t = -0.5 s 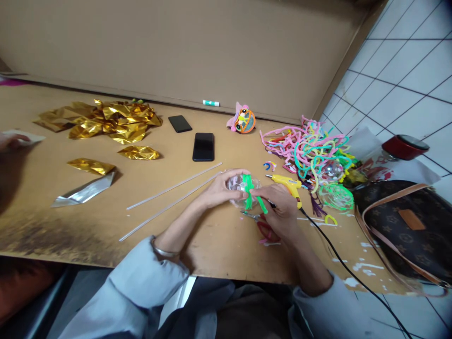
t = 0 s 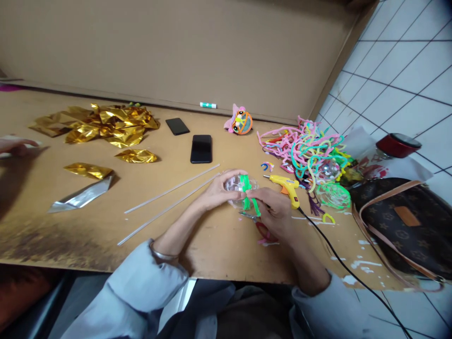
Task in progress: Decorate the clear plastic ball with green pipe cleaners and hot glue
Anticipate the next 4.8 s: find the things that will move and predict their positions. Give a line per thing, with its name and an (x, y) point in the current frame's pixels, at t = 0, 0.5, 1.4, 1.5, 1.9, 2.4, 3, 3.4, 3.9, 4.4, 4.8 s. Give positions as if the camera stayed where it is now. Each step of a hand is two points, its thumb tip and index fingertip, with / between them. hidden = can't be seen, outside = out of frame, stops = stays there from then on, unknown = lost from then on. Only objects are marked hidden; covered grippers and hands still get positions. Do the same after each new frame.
left hand: (245, 196)/(247, 176) (247, 194)/(250, 178) (249, 197)/(252, 181) (251, 201)/(252, 181) stops

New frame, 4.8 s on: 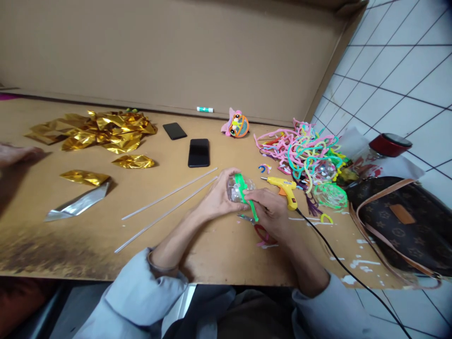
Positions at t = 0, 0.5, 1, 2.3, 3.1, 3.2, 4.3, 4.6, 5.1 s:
clear plastic ball with green pipe cleaners: (239, 188) (240, 192) (240, 192) (244, 193) (246, 201) (246, 200) (236, 183) (232, 178) (227, 174)
red-handled scissors: (258, 226) (258, 226) (258, 226) (258, 226) (258, 226) (258, 226) (259, 223) (258, 226) (275, 222)
left hand: (247, 206)/(241, 174) (249, 206)/(246, 181) (249, 205)/(247, 182) (248, 210)/(247, 181) (251, 218)/(254, 189) (251, 218)/(254, 189) (240, 196)/(242, 176) (240, 191)/(238, 172) (239, 186)/(232, 168)
right hand: (252, 200)/(241, 201) (253, 200)/(242, 201) (254, 198)/(244, 199) (261, 189)/(255, 187) (258, 192)/(253, 196) (258, 193)/(254, 197) (265, 214)/(264, 217) (263, 228)/(261, 225) (271, 226)/(265, 210)

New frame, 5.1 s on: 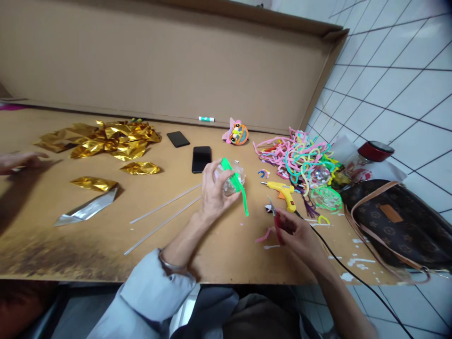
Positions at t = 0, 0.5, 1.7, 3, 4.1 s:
red-handled scissors: (276, 220) (259, 209) (257, 206) stops
left hand: (241, 189)/(235, 173) (244, 192)/(240, 179) (248, 195)/(240, 179) (251, 198)/(243, 181) (251, 198)/(243, 182)
right hand: (272, 226)/(266, 211) (256, 214)/(250, 203) (247, 207)/(245, 206) (247, 205)/(245, 197) (248, 206)/(246, 197)

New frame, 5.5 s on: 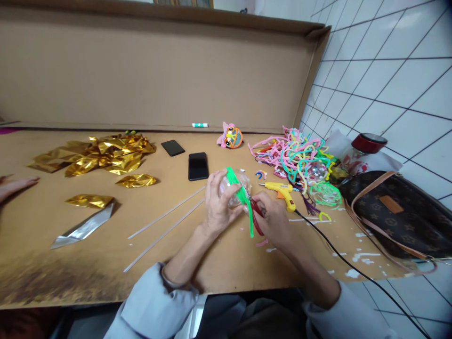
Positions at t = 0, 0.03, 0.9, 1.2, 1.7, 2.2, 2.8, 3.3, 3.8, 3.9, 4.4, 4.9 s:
red-handled scissors: (255, 210) (255, 210) (265, 229) stops
left hand: (249, 205)/(241, 186) (249, 205)/(241, 186) (242, 197)/(241, 185) (245, 200)/(245, 187) (243, 199)/(244, 186) (244, 198)/(243, 186) (242, 197)/(243, 186) (244, 200)/(244, 188) (244, 200)/(244, 186) (242, 199)/(243, 185) (241, 197)/(244, 185) (246, 203)/(242, 185)
right hand: (248, 209)/(250, 207) (248, 209)/(249, 207) (269, 208)/(262, 210) (251, 204)/(248, 196) (252, 199)/(241, 187) (252, 198)/(242, 184) (249, 195)/(244, 189) (245, 194)/(249, 200) (259, 192)/(251, 191) (251, 194)/(245, 192) (245, 195)/(244, 193) (266, 212)/(263, 212)

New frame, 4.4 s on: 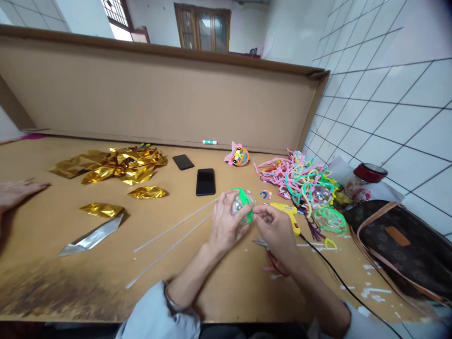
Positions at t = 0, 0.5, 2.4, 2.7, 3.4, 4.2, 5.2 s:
clear plastic ball with green pipe cleaners: (242, 207) (245, 212) hidden (248, 221) (251, 226) stops
red-handled scissors: (270, 253) (270, 253) (287, 248) (299, 247) stops
right hand: (253, 217)/(252, 214) (273, 235)/(269, 236) (278, 219)/(271, 210) (257, 214)/(251, 208) (259, 218)/(254, 219) (259, 221)/(253, 221) (259, 216)/(254, 216)

